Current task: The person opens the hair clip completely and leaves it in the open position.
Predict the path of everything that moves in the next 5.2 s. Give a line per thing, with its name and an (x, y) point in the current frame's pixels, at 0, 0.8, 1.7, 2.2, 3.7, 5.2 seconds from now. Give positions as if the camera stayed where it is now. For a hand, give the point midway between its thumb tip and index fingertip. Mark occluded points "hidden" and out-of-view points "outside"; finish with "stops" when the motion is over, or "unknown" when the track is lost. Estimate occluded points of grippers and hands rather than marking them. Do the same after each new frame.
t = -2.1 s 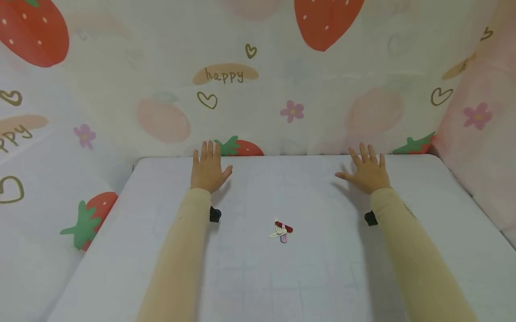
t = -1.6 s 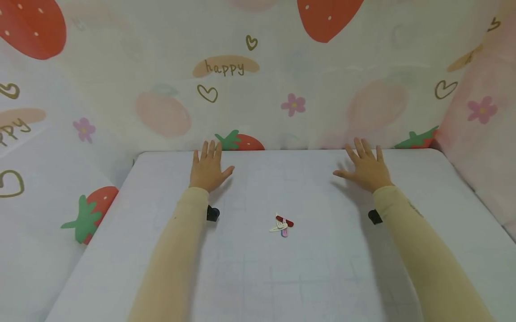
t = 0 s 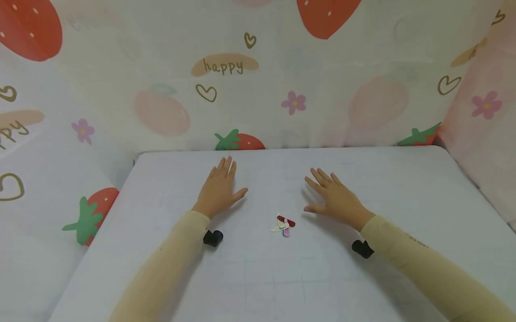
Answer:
pink snap hair clip: (286, 231) (286, 231) (286, 231) (286, 230) (283, 219) (285, 207)
left hand: (239, 175) (252, 188) (262, 204) (268, 211) (272, 216) (277, 204)
right hand: (299, 192) (292, 206) (288, 226) (285, 228) (285, 226) (286, 207)

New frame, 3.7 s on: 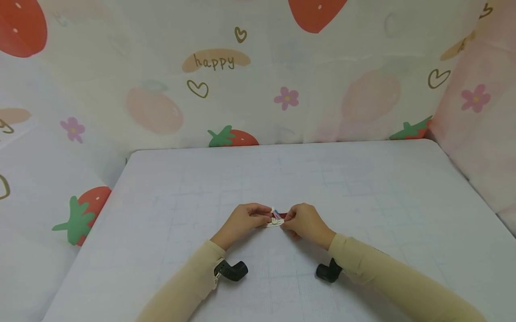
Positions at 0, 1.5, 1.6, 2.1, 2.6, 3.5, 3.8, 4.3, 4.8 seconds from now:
pink snap hair clip: (277, 215) (280, 203) (279, 202) (278, 195) (275, 194) (276, 192) stops
left hand: (267, 211) (272, 200) (272, 199) (270, 193) (267, 190) stops
right hand: (279, 221) (280, 203) (280, 202) (277, 191) (274, 189) stops

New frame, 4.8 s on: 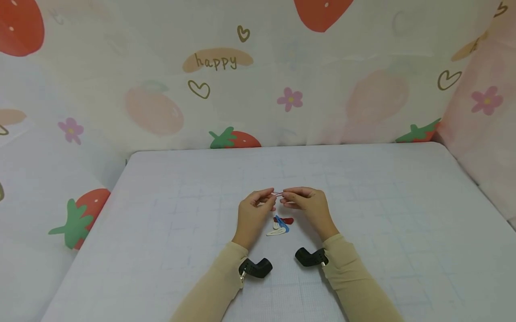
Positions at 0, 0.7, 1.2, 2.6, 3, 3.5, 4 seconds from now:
pink snap hair clip: (279, 193) (279, 192) (279, 193) (280, 162) (279, 158) (278, 161) (277, 165)
left hand: (271, 192) (271, 193) (270, 193) (270, 162) (270, 159) (270, 161) (268, 165)

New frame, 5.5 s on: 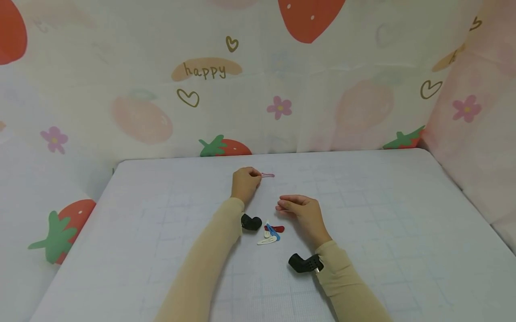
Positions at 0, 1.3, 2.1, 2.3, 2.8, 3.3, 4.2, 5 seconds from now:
blue snap hair clip: (274, 233) (274, 233) (274, 233) (274, 233) (273, 232) (274, 231) (276, 226) (278, 221)
left hand: (259, 176) (257, 189) (259, 211) (261, 215) (263, 217) (266, 220) (266, 219) (268, 215)
right hand: (276, 197) (274, 199) (280, 213) (278, 220) (273, 229) (273, 230) (275, 224) (279, 214)

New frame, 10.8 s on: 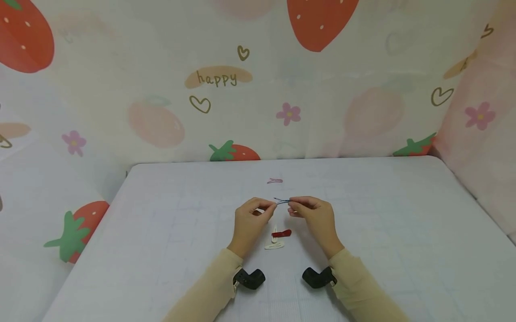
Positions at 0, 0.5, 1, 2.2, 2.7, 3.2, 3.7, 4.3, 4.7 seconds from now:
blue snap hair clip: (282, 201) (280, 188) (278, 190) stops
left hand: (272, 202) (270, 188) (268, 190) (266, 191) (266, 191) (266, 190) (263, 189) (261, 203) (263, 213)
right hand: (285, 198) (282, 187) (280, 188) (278, 189) (278, 189) (278, 189) (280, 189) (287, 208) (287, 214)

